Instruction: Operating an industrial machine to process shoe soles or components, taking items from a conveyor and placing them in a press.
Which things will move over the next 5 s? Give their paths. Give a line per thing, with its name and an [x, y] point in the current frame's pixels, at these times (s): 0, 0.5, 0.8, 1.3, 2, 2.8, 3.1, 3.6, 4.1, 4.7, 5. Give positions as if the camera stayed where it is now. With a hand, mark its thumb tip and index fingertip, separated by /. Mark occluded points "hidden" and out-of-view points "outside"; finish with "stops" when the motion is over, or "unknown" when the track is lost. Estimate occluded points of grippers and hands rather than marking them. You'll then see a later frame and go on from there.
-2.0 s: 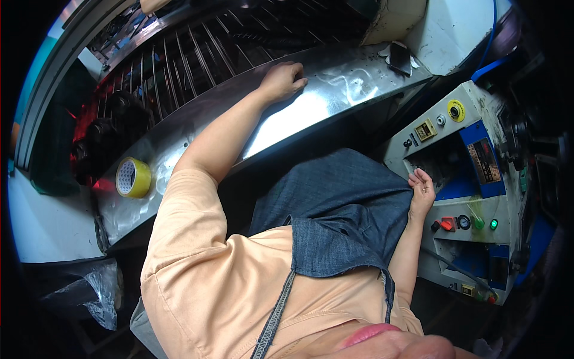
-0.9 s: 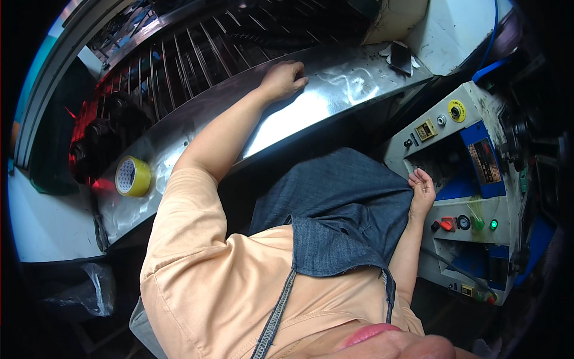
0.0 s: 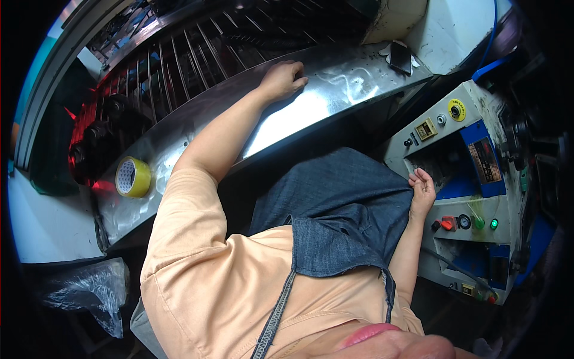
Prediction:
black shoe on green last: hidden hidden hidden hidden hidden [182, 54] [182, 54] [182, 54] [181, 52] [185, 56] [295, 50]
left hand: [307, 80]/[300, 76] [307, 80]/[299, 77] [307, 80]/[300, 77] [307, 81]/[301, 77] [307, 80]/[300, 77] [307, 80]/[300, 77] [307, 80]/[301, 76] [309, 77]/[303, 73] [184, 44]/[160, 49] [189, 38]/[179, 39] [286, 59]/[285, 25]
right hand: [417, 179]/[418, 169] [417, 179]/[418, 169] [417, 179]/[418, 169] [417, 179]/[418, 169] [417, 179]/[417, 168] [416, 180]/[417, 169] [416, 179]/[417, 169] [404, 167]/[406, 151] [316, 105]/[312, 96] [305, 110]/[304, 98] [379, 66]/[344, 65]

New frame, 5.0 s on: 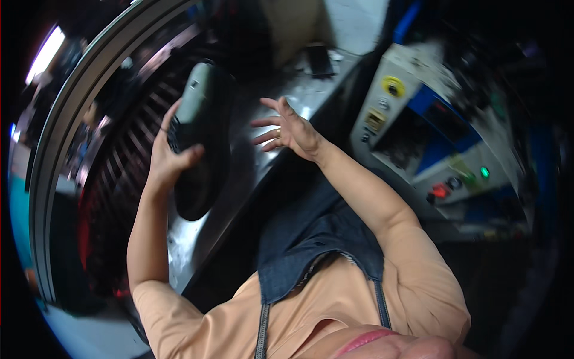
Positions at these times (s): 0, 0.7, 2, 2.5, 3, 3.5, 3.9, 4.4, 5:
black shoe on green last: [203, 136] [502, 168] [520, 124] [520, 123] [524, 132] [533, 151] [533, 151] hidden hidden
black leather shoe: hidden [474, 66] [474, 66] [474, 66] [474, 66] [474, 66] [474, 66] [474, 66] [462, 64]
left hand: [200, 149]/[188, 109] [456, 141]/[481, 112] [284, 135]/[276, 112] [284, 133]/[276, 111] [281, 129]/[275, 108] [277, 128]/[273, 108] [275, 130]/[269, 109] [286, 131]/[278, 110] [301, 131]/[290, 111]
right hand: [288, 99]/[263, 108] [508, 225]/[495, 190] [518, 135]/[525, 122] [517, 133]/[524, 119] [525, 134]/[532, 121] [508, 247]/[508, 243] [506, 243]/[505, 237] [446, 235]/[441, 234] [461, 51]/[468, 50]

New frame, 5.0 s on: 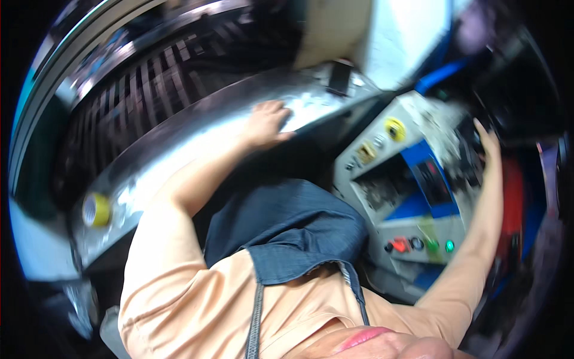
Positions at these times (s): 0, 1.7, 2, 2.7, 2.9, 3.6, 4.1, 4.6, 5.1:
black leather shoe: [474, 136] [88, 125] hidden hidden hidden hidden hidden hidden hidden
left hand: [293, 133]/[291, 111] [93, 115]/[86, 117] [153, 95]/[145, 86] [204, 108]/[199, 108] [204, 112]/[198, 114] [203, 108]/[200, 111] stops
right hand: [478, 124]/[486, 127] [347, 194]/[338, 187] [331, 190]/[330, 179] [337, 196]/[332, 183] [333, 195]/[328, 183] [335, 196]/[330, 185] [333, 195]/[329, 186] [333, 195]/[329, 186] [379, 198]/[391, 177]

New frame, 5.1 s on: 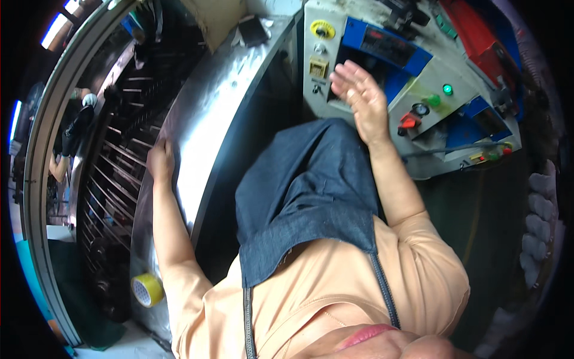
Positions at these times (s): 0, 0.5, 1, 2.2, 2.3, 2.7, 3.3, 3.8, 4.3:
black shoe on green last: hidden [106, 173] [106, 173] [178, 110] [247, 128] [358, 54] outside outside outside
left hand: [168, 138]/[166, 141] [166, 141]/[164, 143] [146, 134]/[144, 142] [181, 155]/[169, 93] [214, 169]/[247, 108] [283, 73]/[297, 21] [227, 98]/[221, 92] stops
right hand: [348, 88]/[346, 66] [351, 88]/[345, 64] [231, 123]/[220, 118] [243, 55]/[211, 83] [281, 66]/[242, 96] [431, 92]/[392, 69] outside outside [293, 41]/[288, 35]

